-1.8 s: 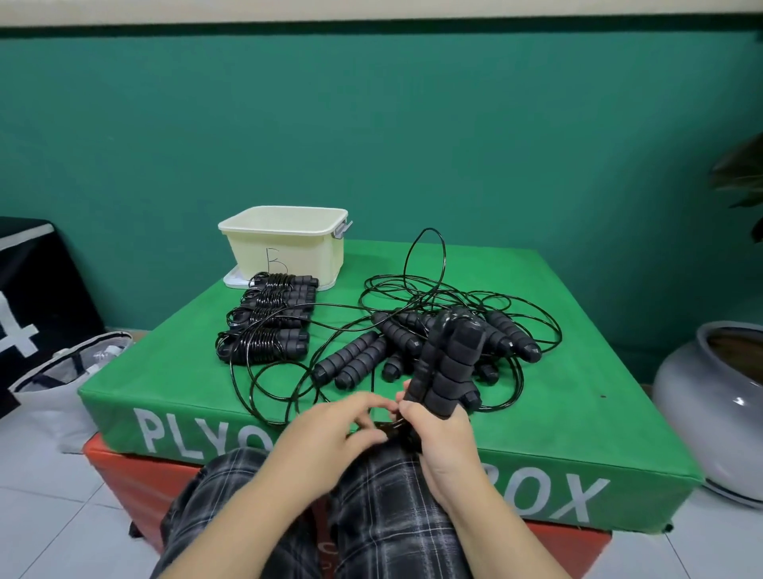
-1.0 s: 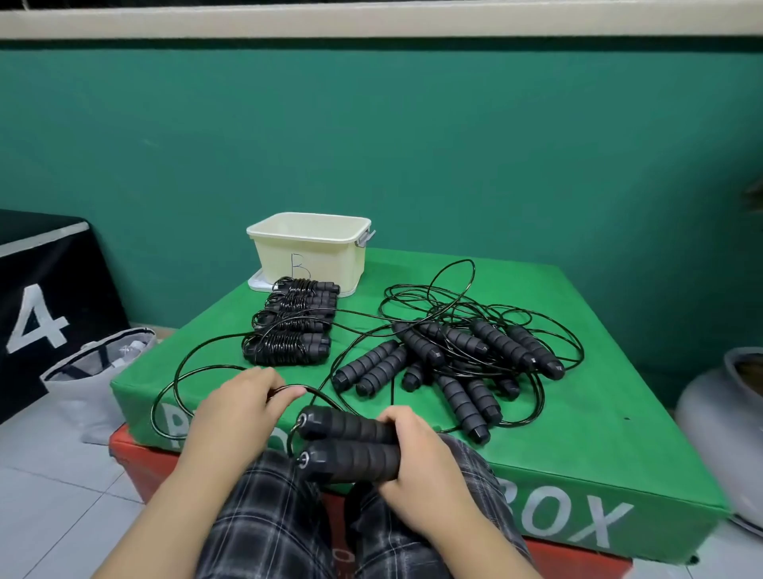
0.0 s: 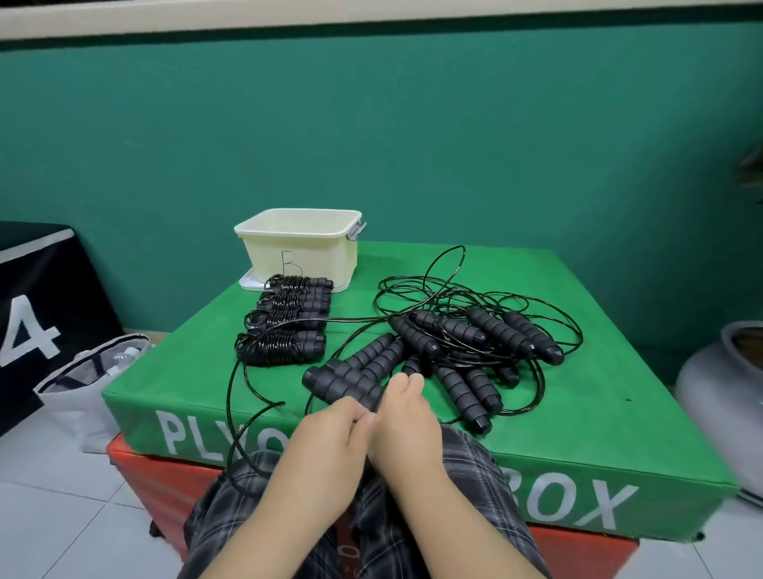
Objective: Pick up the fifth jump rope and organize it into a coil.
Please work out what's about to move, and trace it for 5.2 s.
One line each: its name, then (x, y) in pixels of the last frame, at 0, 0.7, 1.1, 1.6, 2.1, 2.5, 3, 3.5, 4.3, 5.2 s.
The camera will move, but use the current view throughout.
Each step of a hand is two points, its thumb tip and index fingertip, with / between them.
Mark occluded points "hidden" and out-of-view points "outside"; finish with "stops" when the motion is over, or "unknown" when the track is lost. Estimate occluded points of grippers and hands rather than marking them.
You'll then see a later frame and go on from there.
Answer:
black jump rope with foam handles: (358, 392) (355, 405) (356, 395) (344, 401) (346, 405) (349, 399) (352, 408) (353, 399) (342, 398) (345, 403)
left hand: (369, 404)/(370, 427) (363, 438)/(362, 467) (353, 414)/(367, 448) (339, 426)/(354, 441) (338, 426)/(349, 439) (340, 428)/(344, 422) (355, 432)/(356, 471) (351, 436)/(364, 439) (335, 415)/(336, 458) (334, 421)/(335, 460)
right hand: (376, 405)/(391, 385) (365, 429)/(384, 410) (356, 427)/(373, 404) (345, 427)/(368, 388) (354, 421)/(357, 415) (374, 396)/(395, 442) (386, 391)/(382, 388) (362, 439)/(384, 366) (363, 413)/(361, 391) (348, 432)/(350, 376)

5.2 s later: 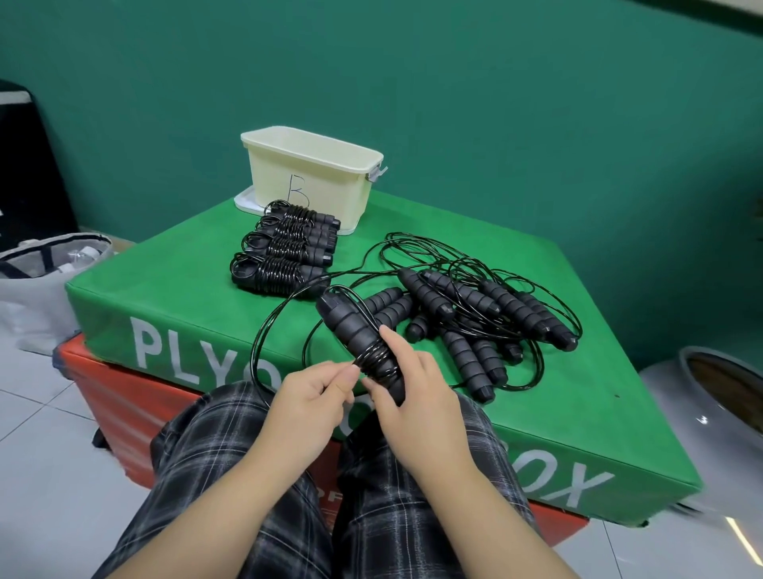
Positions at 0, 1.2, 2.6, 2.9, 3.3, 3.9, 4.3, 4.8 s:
left hand: (352, 362)/(352, 403) (351, 369)/(364, 390) (351, 366)/(352, 404) (351, 374)/(365, 381) (350, 373)/(369, 376) (350, 370)/(350, 393) (347, 371)/(333, 408) (370, 377)/(370, 383)
right hand: (362, 377)/(376, 320) (350, 388)/(385, 327) (402, 354)/(389, 328) (364, 381)/(398, 319) (365, 374)/(388, 319) (385, 372)/(376, 349) (383, 370)/(374, 327) (362, 383)/(375, 320)

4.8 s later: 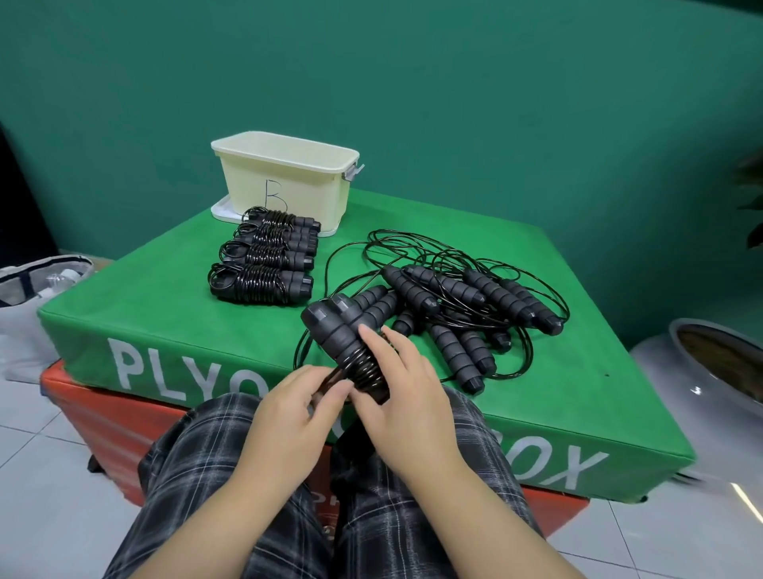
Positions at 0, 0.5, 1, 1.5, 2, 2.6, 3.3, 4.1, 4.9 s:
black jump rope with foam handles: (358, 358) (400, 332) (396, 336) (374, 349) (371, 350) (362, 360) (354, 353) (369, 353) (350, 354)
left hand: (352, 380)/(354, 385) (361, 387)/(346, 407) (341, 399)/(343, 389) (353, 381)/(353, 379) (356, 372)/(363, 380) (349, 357)/(330, 366) (338, 373)/(344, 388) (333, 369)/(341, 372) (338, 377)/(326, 347)
right hand: (347, 386)/(355, 321) (379, 356)/(401, 307) (375, 361)/(397, 307) (363, 385)/(372, 323) (354, 378)/(382, 322) (349, 385)/(361, 339) (378, 360)/(364, 333) (355, 373)/(375, 335) (338, 407)/(356, 328)

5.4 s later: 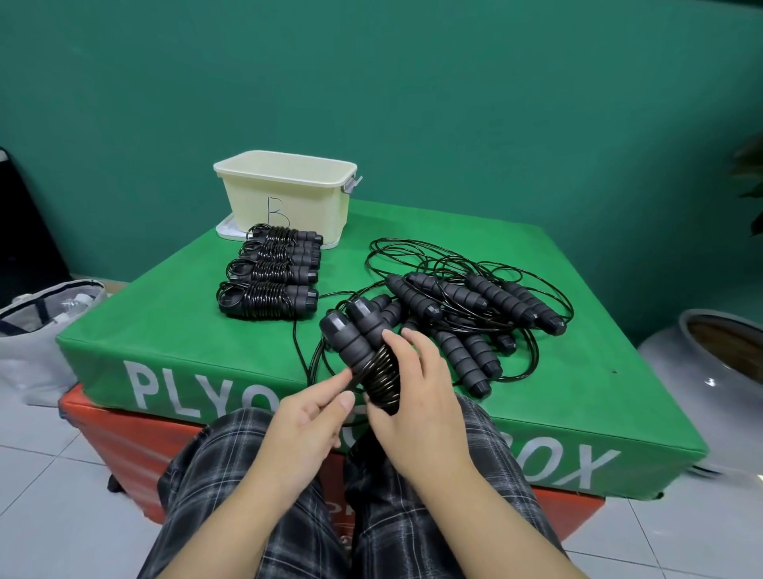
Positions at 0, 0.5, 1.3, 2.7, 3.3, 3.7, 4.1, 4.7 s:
black jump rope with foam handles: (374, 364) (369, 366) (371, 370) (352, 370) (379, 363) (381, 358) (372, 362) (384, 356)
left hand: (348, 393)/(352, 357) (336, 382)/(351, 366) (338, 387)/(348, 389) (338, 378)/(335, 378) (348, 365)/(354, 360) (325, 373)/(322, 382) (338, 377)/(343, 377) (331, 373)/(330, 402)
right hand: (368, 400)/(387, 332) (356, 395)/(379, 328) (356, 394)/(371, 329) (355, 426)/(357, 340) (357, 385)/(392, 310) (358, 385)/(398, 313) (351, 394)/(374, 320) (362, 379)/(400, 314)

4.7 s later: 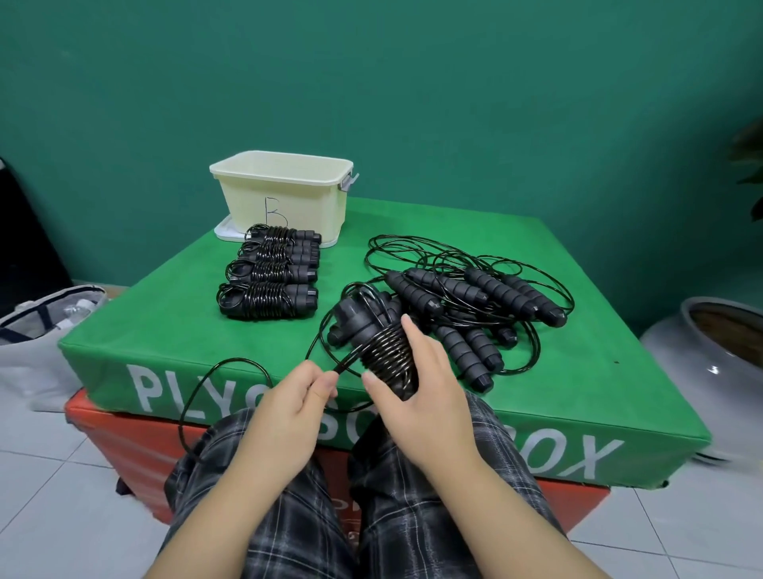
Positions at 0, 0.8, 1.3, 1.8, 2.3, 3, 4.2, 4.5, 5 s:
black jump rope with foam handles: (384, 352) (357, 379) (365, 366) (365, 367) (360, 379) (360, 378) (358, 379) (353, 380) (375, 363)
left hand: (331, 371)/(331, 399) (332, 369)/(344, 357) (347, 379)/(344, 368) (340, 377)/(341, 377) (330, 380)/(334, 363) (337, 381)/(341, 386) (329, 362)/(346, 377) (331, 362)/(322, 409) (342, 369)/(359, 380)
right hand: (362, 376)/(399, 310) (356, 391)/(343, 354) (345, 391)/(378, 319) (346, 394)/(366, 337) (347, 410)/(357, 350) (376, 368)/(363, 342) (344, 415)/(358, 341) (360, 387)/(351, 340) (348, 386)/(395, 317)

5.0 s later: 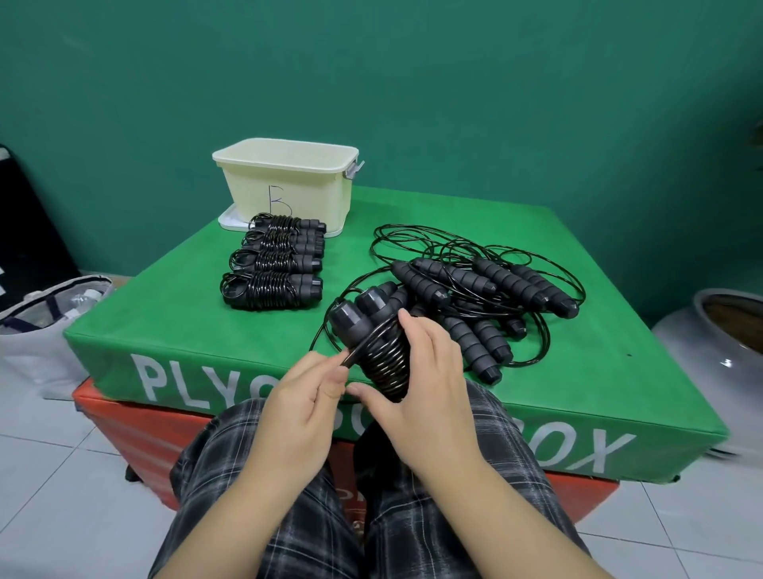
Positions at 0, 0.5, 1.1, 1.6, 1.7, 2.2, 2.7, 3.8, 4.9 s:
black jump rope with foam handles: (381, 355) (392, 353) (389, 370) (433, 380) (436, 382) (471, 387) (469, 392) (480, 402) (460, 394)
left hand: (347, 361)/(365, 371) (337, 363)/(348, 339) (363, 340)/(370, 310) (441, 347)/(439, 336) (448, 340)/(453, 342) (494, 338)/(489, 337) (490, 358)/(471, 317) (503, 372)/(505, 351) (488, 365)/(486, 331)
right hand: (353, 377)/(402, 307) (372, 368)/(393, 314) (395, 363)/(385, 317) (452, 336)/(462, 296) (454, 336)/(463, 296) (508, 332)/(558, 286) (519, 333)/(522, 298) (508, 340)/(504, 310) (506, 348)/(485, 313)

